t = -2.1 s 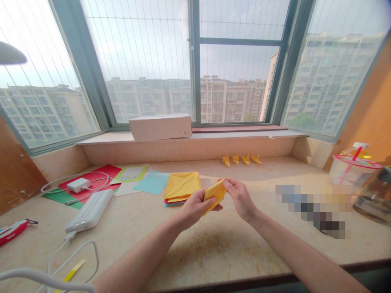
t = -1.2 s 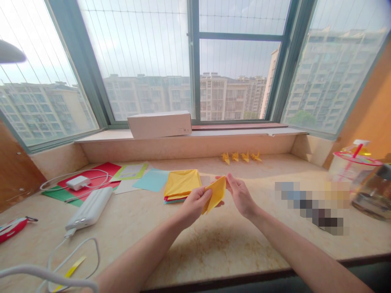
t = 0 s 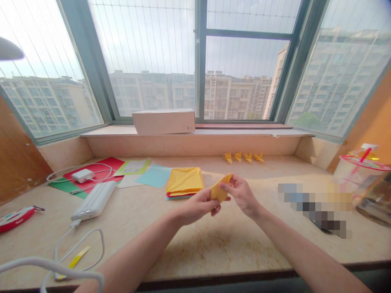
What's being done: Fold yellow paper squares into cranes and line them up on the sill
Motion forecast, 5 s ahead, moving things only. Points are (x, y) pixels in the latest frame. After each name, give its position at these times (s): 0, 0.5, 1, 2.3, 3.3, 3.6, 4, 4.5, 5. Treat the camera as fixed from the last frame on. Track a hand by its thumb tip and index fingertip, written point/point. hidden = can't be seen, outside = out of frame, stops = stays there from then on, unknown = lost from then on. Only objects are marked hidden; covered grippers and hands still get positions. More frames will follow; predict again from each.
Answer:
partly folded yellow paper crane: (220, 190) (222, 183) (219, 181) (215, 183) (218, 190) (221, 174) (208, 180) (214, 189) (211, 194)
left hand: (224, 204)/(226, 205) (216, 187)/(211, 197) (212, 183)/(209, 194) (206, 181)/(211, 177) (211, 187)/(207, 201) (206, 177)/(208, 185) (208, 179)/(215, 181) (215, 186)/(219, 188) (211, 181)/(215, 190)
right hand: (219, 185)/(223, 183) (226, 177)/(228, 175) (233, 172)/(232, 174) (232, 179)/(227, 177) (226, 188)/(221, 192) (231, 179)/(226, 177) (219, 196)/(211, 189) (223, 189)/(219, 181) (218, 202)/(209, 193)

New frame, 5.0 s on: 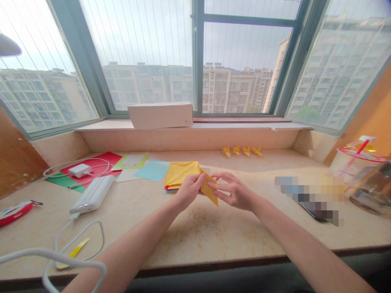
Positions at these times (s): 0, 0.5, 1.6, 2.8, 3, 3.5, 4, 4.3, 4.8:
partly folded yellow paper crane: (208, 187) (210, 189) (214, 186) (208, 183) (209, 182) (213, 179) stops
left hand: (208, 174)/(213, 183) (212, 178)/(213, 187) (216, 181)/(215, 186) (210, 175)/(211, 180) (216, 183)/(215, 180) (208, 174)/(215, 178) (210, 176)/(216, 181) (208, 175)/(215, 178) (205, 175)/(213, 177)
right hand: (215, 195)/(206, 186) (215, 190)/(209, 189) (214, 181)/(213, 179) (213, 185)/(209, 183) (212, 186)/(209, 176) (222, 175)/(216, 168) (221, 175)/(218, 169) (221, 174)/(217, 170) (223, 176)/(220, 178)

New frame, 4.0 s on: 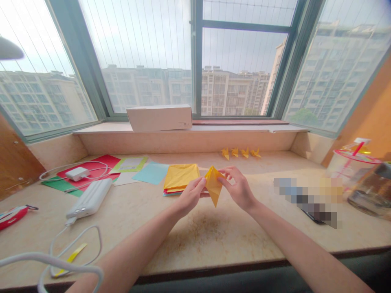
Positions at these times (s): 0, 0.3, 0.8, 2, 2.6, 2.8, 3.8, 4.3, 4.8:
partly folded yellow paper crane: (213, 183) (213, 183) (211, 183) (208, 187) (207, 183) (204, 179) (215, 193) (215, 188) (213, 187)
left hand: (209, 178)/(215, 183) (207, 177)/(214, 181) (204, 178)/(212, 179) (206, 180)/(209, 178) (204, 177)/(203, 176) (202, 176)/(201, 172) (215, 181)/(222, 185) (217, 185)/(219, 183) (214, 183)/(213, 180)
right hand: (220, 177)/(218, 171) (221, 177)/(217, 173) (222, 179)/(219, 180) (210, 184)/(218, 185) (208, 186)/(214, 180) (212, 181)/(215, 177) (224, 182)/(216, 180) (222, 174)/(221, 174) (221, 174)/(219, 172)

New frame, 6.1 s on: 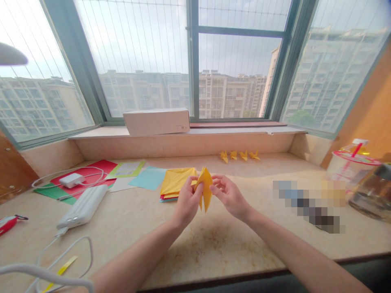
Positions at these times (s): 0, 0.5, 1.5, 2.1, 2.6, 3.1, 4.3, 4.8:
partly folded yellow paper crane: (205, 187) (208, 194) (210, 198) (210, 197) (209, 195) (210, 194) (217, 193) (217, 178)
left hand: (206, 182)/(203, 182) (206, 183)/(209, 197) (202, 180)/(201, 185) (201, 179)/(200, 187) (201, 178)/(200, 186) (202, 180)/(201, 189) (208, 189)/(201, 200) (204, 182)/(203, 191)
right hand: (212, 186)/(210, 180) (210, 194)/(202, 183) (212, 200)/(204, 191) (212, 196)/(206, 194) (210, 192)/(212, 190) (210, 196)/(209, 191) (217, 183)/(215, 188) (222, 175)/(215, 179)

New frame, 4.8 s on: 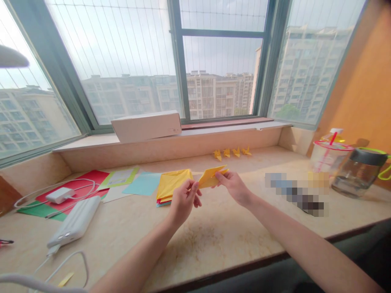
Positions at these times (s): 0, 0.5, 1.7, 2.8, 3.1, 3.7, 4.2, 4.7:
partly folded yellow paper crane: (211, 177) (215, 177) (201, 186) (204, 188) (204, 187) (204, 186) (204, 182) (206, 181)
left hand: (199, 183)/(198, 192) (204, 186)/(202, 197) (201, 182)/(203, 185) (212, 193)/(211, 190) unknown
right hand: (215, 174)/(210, 179) (218, 171)/(216, 177) (209, 193)/(202, 188) (209, 192)/(208, 195) (209, 190)/(209, 192) (210, 188)/(212, 183) (212, 182)/(215, 166) (210, 181)/(210, 165)

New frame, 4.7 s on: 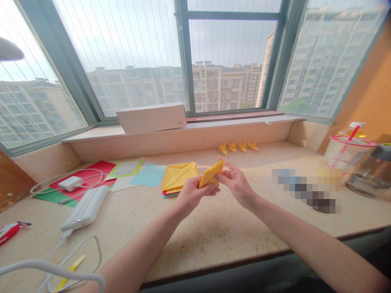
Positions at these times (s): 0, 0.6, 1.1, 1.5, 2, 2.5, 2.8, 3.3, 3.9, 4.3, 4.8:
partly folded yellow paper crane: (211, 174) (212, 174) (212, 175) (211, 177) (214, 191) stops
left hand: (218, 186)/(218, 183) (216, 186)/(216, 181) (218, 186)/(217, 186) (216, 186)/(214, 188) (219, 199)/(216, 201) (218, 198)/(217, 200) (218, 198)/(217, 198) (215, 190)/(216, 196) (213, 184)/(217, 197) stops
right hand: (216, 175)/(216, 158) (220, 169)/(216, 171) (214, 177)/(215, 172) (219, 173)/(219, 165) (213, 187)/(210, 185) (214, 187)/(214, 188) (217, 187)/(214, 190) (217, 193)/(212, 190) (217, 190)/(212, 190) (218, 182)/(215, 179) (218, 182)/(216, 178)

